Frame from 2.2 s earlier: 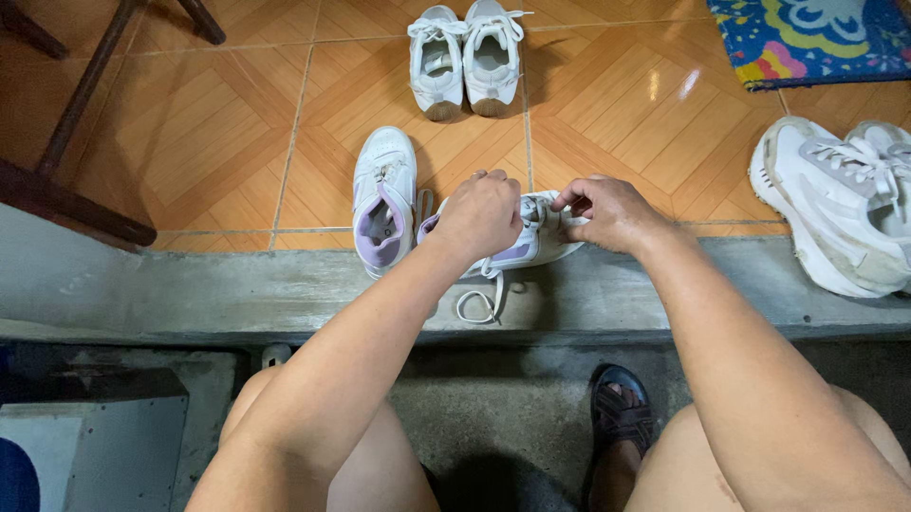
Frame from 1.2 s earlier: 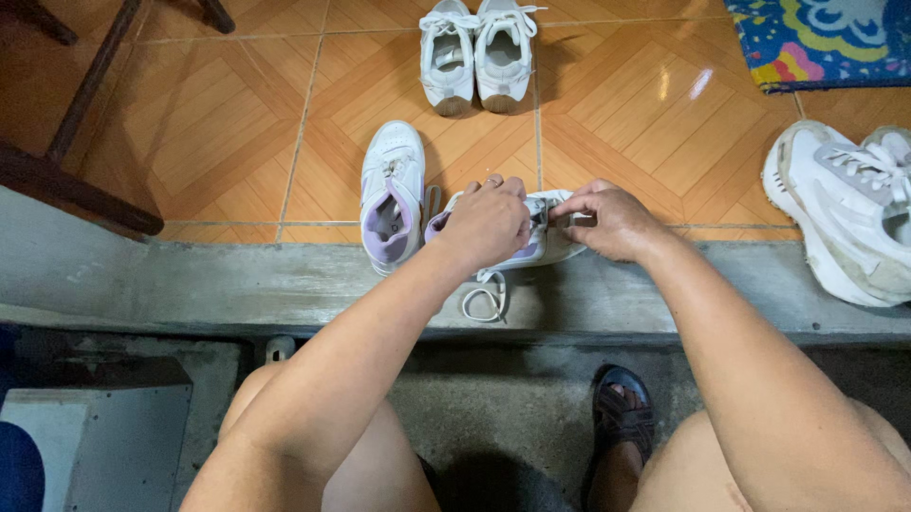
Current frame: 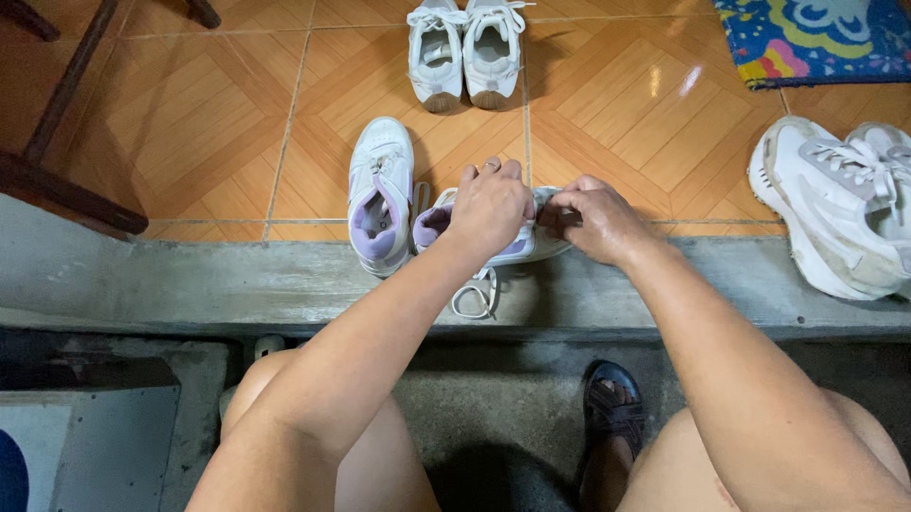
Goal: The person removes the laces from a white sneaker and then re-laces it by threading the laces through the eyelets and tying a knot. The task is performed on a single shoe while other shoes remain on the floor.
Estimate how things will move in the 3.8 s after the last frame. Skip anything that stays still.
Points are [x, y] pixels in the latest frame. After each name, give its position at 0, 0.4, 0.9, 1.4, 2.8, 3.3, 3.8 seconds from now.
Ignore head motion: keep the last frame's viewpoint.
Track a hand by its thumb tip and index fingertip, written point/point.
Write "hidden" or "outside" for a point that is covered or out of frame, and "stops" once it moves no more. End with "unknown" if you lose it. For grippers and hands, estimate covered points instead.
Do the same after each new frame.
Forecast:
white shoelace: [484, 282] [483, 282] [486, 282] [485, 263] [493, 281] [492, 280] [503, 244]
left hand: [521, 216]/[522, 222] [520, 220]/[523, 219] [520, 222]/[525, 222] [519, 208]/[522, 200] [501, 240]/[491, 232] [491, 225]/[492, 222] [520, 198]/[517, 191]
right hand: [557, 233]/[547, 217] [551, 233]/[549, 214] [546, 228]/[549, 211] [547, 226]/[549, 213] [551, 264]/[550, 230] [551, 263]/[545, 231] [529, 208]/[509, 170]

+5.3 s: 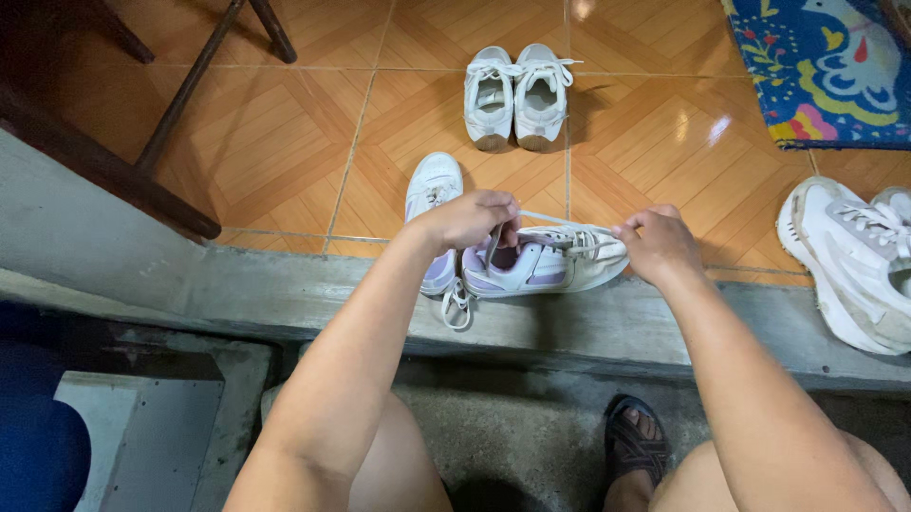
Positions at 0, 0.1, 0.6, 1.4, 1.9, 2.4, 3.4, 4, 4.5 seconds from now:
white shoelace: [567, 226] [563, 231] [593, 256] [603, 256] [596, 257] [600, 255] [594, 251] stops
left hand: [512, 212]/[515, 230] [511, 215]/[513, 233] [546, 222]/[541, 239] [549, 244]/[548, 219] [549, 220]/[536, 216] [546, 260]/[551, 250] [543, 266]/[549, 246] [536, 287]/[564, 244] [540, 284]/[554, 240]
right hand: [615, 229]/[625, 229] [612, 234]/[625, 219] [591, 232]/[599, 240] [608, 220]/[608, 220] [599, 235]/[598, 236] [609, 226]/[611, 226] [601, 237]/[604, 239] stops

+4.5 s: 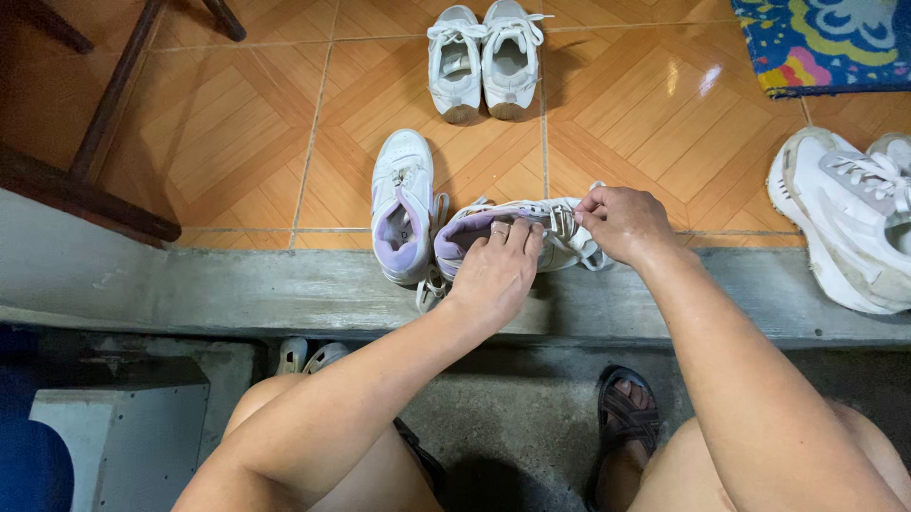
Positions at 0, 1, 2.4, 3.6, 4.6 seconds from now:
white shoelace: [572, 228] [550, 210] [539, 210] [539, 217] [522, 204]
left hand: [517, 270]/[529, 222] [521, 216]/[516, 200] [524, 212]/[521, 210] [515, 198]/[513, 195] [504, 171]/[507, 175]
right hand: [578, 218]/[582, 217] [559, 210]/[563, 201] [551, 210]/[551, 205] [568, 273]/[573, 158] [568, 277]/[562, 172]

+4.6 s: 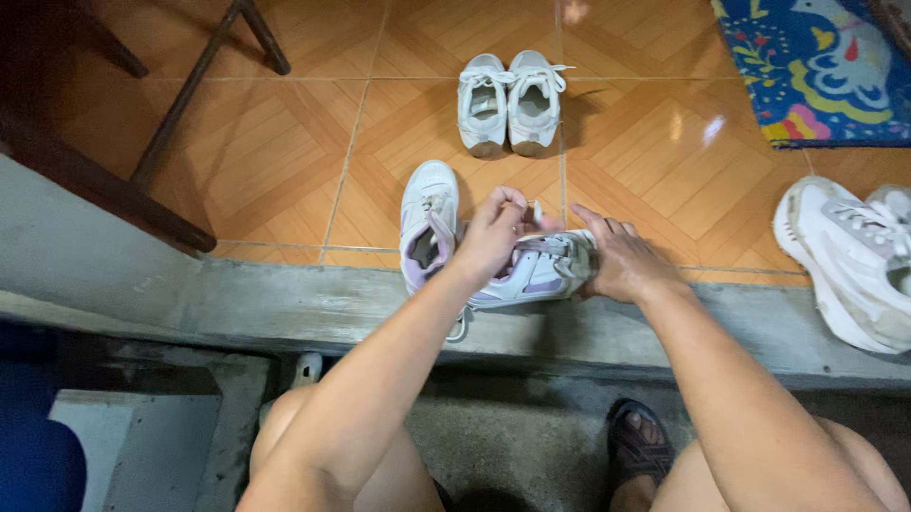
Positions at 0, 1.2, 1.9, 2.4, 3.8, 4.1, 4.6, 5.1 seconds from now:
white shoelace: [538, 233] [552, 245] [550, 244] [546, 242] [555, 242] [552, 241] [543, 230] [582, 245]
left hand: [522, 202]/[524, 206] [536, 246]/[530, 247] [526, 233]/[529, 232] [529, 268]/[511, 261] [532, 293]/[519, 280] [532, 292]/[517, 280] [530, 290]/[517, 278] [524, 283]/[511, 272]
right hand: [579, 304]/[576, 206] [559, 299]/[560, 225] [563, 297]/[560, 224] [571, 304]/[565, 222] [548, 222]/[547, 223] [544, 234]/[549, 234] [552, 209]/[553, 206] [605, 242]/[590, 237]

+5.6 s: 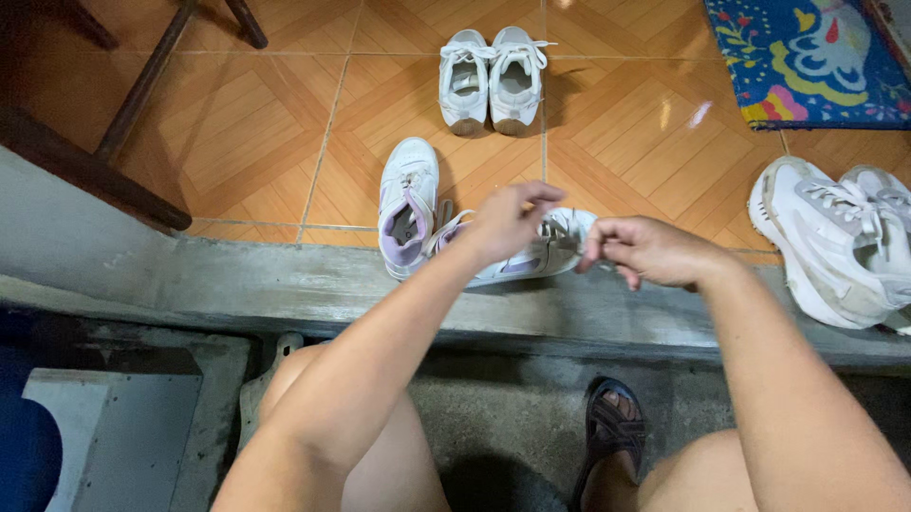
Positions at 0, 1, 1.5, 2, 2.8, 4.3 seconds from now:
white shoelace: [564, 230] [554, 214] [549, 212] [543, 217] stops
left hand: [550, 202]/[562, 196] [488, 211]/[491, 209] [535, 220]/[538, 207] [534, 223]/[536, 203] [525, 252]/[520, 229] [532, 250]/[535, 232]
right hand: [599, 251]/[593, 261] [637, 215]/[631, 210] [547, 221]/[542, 208] [550, 225]/[548, 225] [560, 237]/[562, 235] [553, 245]/[555, 237]

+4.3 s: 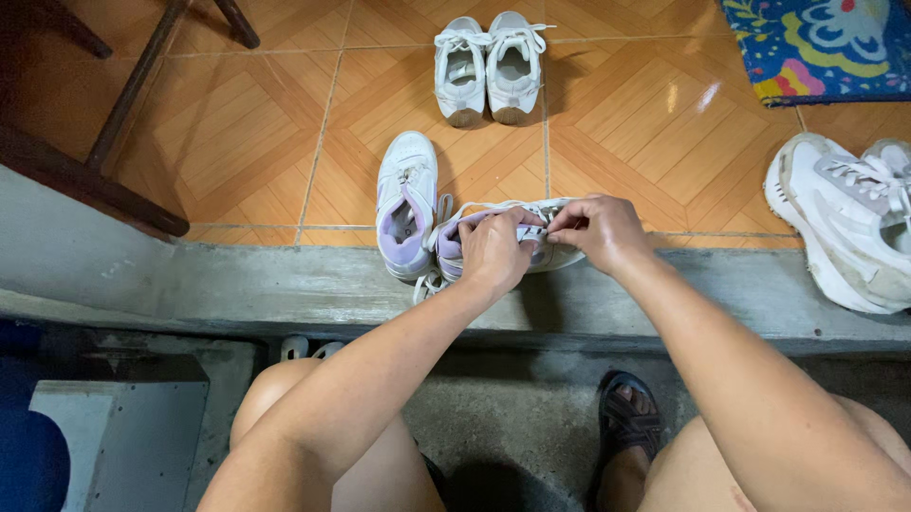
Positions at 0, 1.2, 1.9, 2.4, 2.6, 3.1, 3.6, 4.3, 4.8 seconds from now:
white shoelace: [544, 213] [545, 208] [533, 211] [494, 159] [530, 220] [532, 219] [502, 290] [509, 280] [545, 222]
left hand: [533, 246]/[536, 226] [523, 233]/[531, 213] [536, 226]/[535, 225] [498, 175]/[499, 185] [506, 236]/[491, 221] [519, 178]/[516, 200] [510, 229]/[497, 225] [510, 237]/[512, 230] [532, 239]/[522, 225]
right hand: [556, 240]/[557, 231] [542, 232]/[544, 226] [537, 200]/[543, 198] [552, 280]/[552, 176] [553, 274]/[564, 171] [553, 272]/[565, 172] [570, 258]/[557, 200] [555, 225]/[562, 224] [563, 221]/[552, 210]

